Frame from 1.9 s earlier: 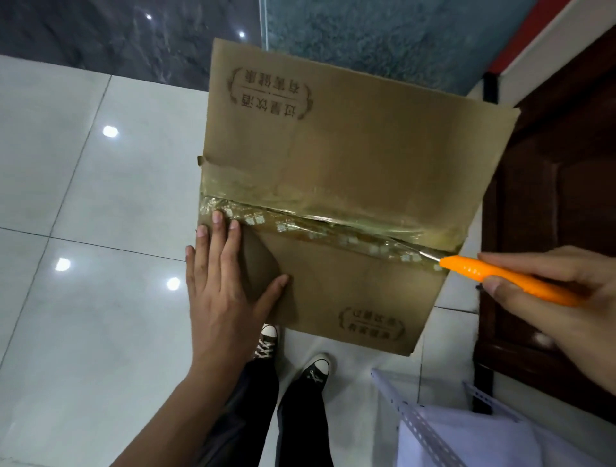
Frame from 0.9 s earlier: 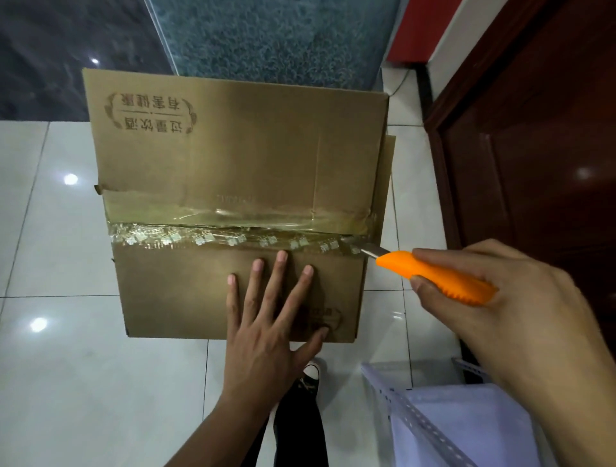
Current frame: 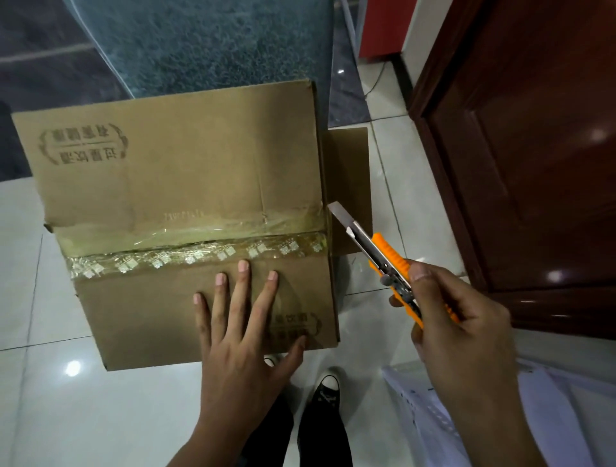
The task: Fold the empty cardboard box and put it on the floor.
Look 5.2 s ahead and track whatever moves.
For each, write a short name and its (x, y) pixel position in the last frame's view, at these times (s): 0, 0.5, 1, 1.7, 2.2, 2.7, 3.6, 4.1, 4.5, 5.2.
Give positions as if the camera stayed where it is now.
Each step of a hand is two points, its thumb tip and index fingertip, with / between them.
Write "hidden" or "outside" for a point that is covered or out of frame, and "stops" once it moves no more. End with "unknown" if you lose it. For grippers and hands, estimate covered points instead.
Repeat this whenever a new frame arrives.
brown cardboard box: (194, 223) (194, 228) (195, 225) (196, 218) (291, 248) stops
orange utility knife: (390, 268) (376, 275) (377, 288) (398, 324) (374, 352) (381, 408) outside outside outside outside
left hand: (299, 338)/(268, 277) (300, 338)/(269, 280) (300, 336)/(269, 277) (294, 331)/(269, 271) (321, 355)/(328, 293) (325, 370)/(352, 338) outside outside outside outside
right hand: (420, 265)/(393, 273) (407, 295)/(386, 274) (411, 303)/(383, 288) (429, 326)/(397, 320) (390, 362)/(384, 355) (382, 418)/(388, 395) outside outside outside outside

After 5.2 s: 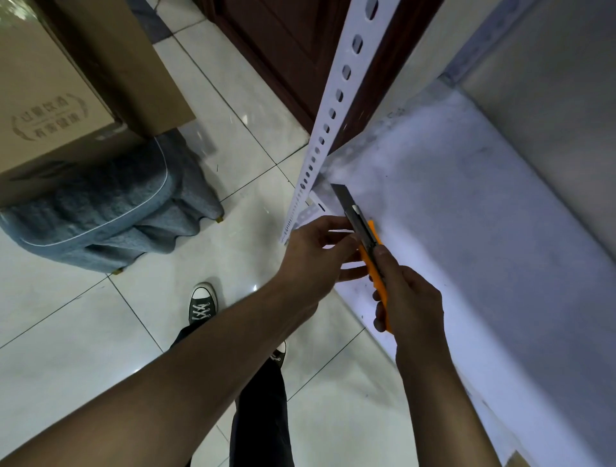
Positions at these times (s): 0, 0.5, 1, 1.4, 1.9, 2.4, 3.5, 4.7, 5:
brown cardboard box: (69, 87) (69, 87) (69, 87) (69, 87) (69, 87) (69, 87) (69, 87) (0, 65) (1, 68)
orange utility knife: (371, 252) (377, 251) (393, 232) (388, 221) (386, 218) (382, 230) hidden hidden hidden
left hand: (356, 240)/(360, 232) (358, 230)/(360, 226) (363, 233)/(366, 217) (371, 230)/(382, 221) (352, 226)/(364, 214) (264, 226)/(282, 216) outside outside outside
right hand: (382, 245)/(369, 281) (396, 258)/(389, 251) (396, 253)/(406, 234) (387, 242)/(395, 228) (373, 235)/(393, 216) (302, 218)/(309, 203) outside outside outside

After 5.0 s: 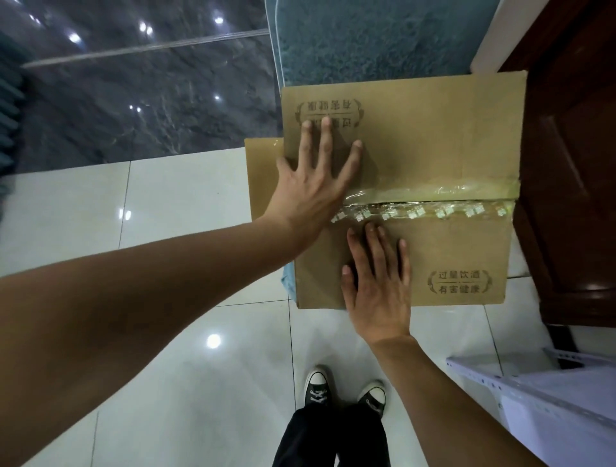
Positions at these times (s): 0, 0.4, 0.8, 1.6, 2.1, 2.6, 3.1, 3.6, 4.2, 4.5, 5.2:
brown cardboard box: (399, 193) (405, 189) (404, 181) (401, 187) (395, 181) (414, 176) (409, 178) (397, 184) (394, 204) (410, 198) (444, 215)
left hand: (332, 190)/(353, 136) (317, 115)/(342, 65) (264, 34)/(265, 4) (343, 139)/(319, 78) (334, 126)/(308, 73) (342, 126)/(315, 71) (383, 190)/(389, 153) (379, 188)/(383, 151) (391, 208)/(378, 155) (389, 211)/(369, 125) (280, 279)/(327, 179)
right hand: (352, 263)/(360, 229) (352, 261)/(361, 227) (351, 265)/(362, 230) (299, 224)/(317, 206) (278, 231)/(285, 243) (303, 298)/(307, 301) (409, 274)/(409, 285) (403, 211)/(393, 186) (485, 215)/(481, 183) (547, 212)/(612, 134) outside

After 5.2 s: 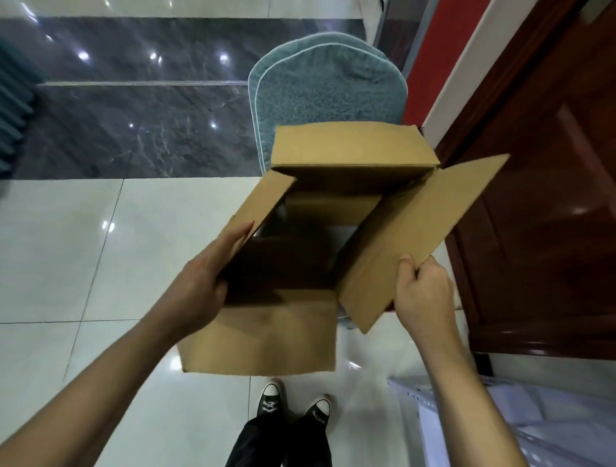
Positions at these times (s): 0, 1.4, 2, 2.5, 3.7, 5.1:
brown cardboard box: (318, 246) (311, 348) (325, 357) (279, 359) hidden hidden
left hand: (225, 276)/(252, 221) (178, 306)/(243, 278) (202, 220)/(206, 213) (191, 137)/(206, 139) unknown
right hand: (407, 256)/(404, 281) (524, 287)/(529, 270) (526, 300)/(561, 281) (572, 418)/outside unknown

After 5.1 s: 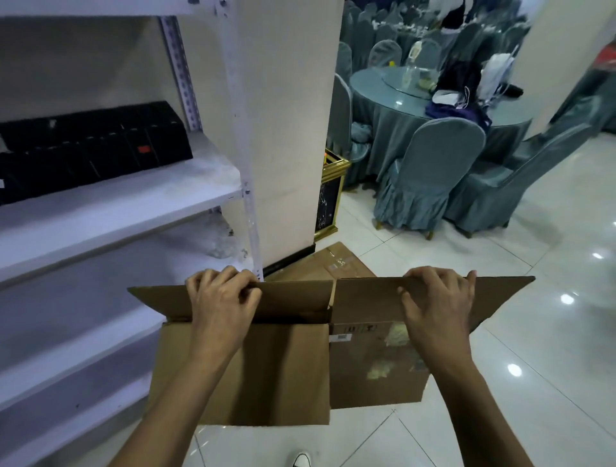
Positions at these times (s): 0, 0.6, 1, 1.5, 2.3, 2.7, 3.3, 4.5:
brown cardboard box: (320, 345) (356, 294) (388, 277) (392, 268) (367, 283) (350, 281) (346, 292) (375, 297)
left hand: (252, 286)/(255, 287) (313, 238)/(313, 241) (356, 229)/(354, 232) (366, 234)/(364, 238) (340, 261)/(340, 266) (323, 258)/(324, 258) (318, 268)/(316, 266) (351, 270)/(352, 275)
right hand: (403, 288)/(406, 273) (429, 240)/(430, 230) (444, 220)/(444, 212) (434, 220)/(434, 214) (390, 246)/(388, 242) (371, 242)/(370, 239) (356, 248)/(356, 247) (402, 268)/(391, 261)

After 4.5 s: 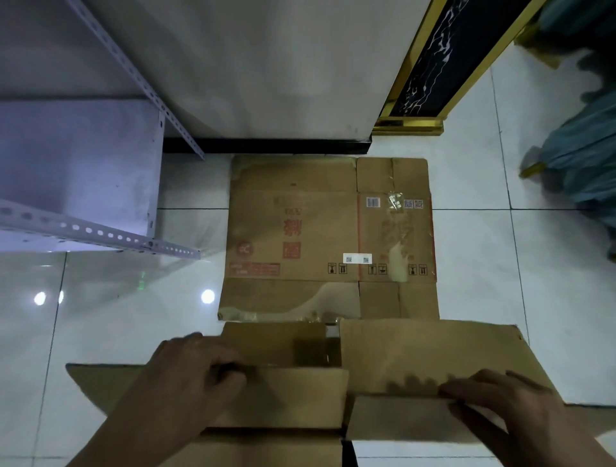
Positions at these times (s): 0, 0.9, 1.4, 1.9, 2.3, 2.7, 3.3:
brown cardboard box: (332, 395) (329, 266) (325, 237) (324, 225) (324, 225) (325, 228) (322, 251)
left hand: (238, 377)/(256, 369) (268, 181)/(278, 170) (272, 171)/(273, 149) (278, 215)/(282, 195) (287, 249)/(287, 225) (294, 246)/(276, 215) (292, 280)/(276, 252)
right hand: (458, 432)/(441, 397) (405, 194)/(398, 189) (386, 187)/(390, 158) (368, 214)/(373, 187) (347, 248)/(357, 220) (334, 236)/(354, 211) (333, 276)/(347, 250)

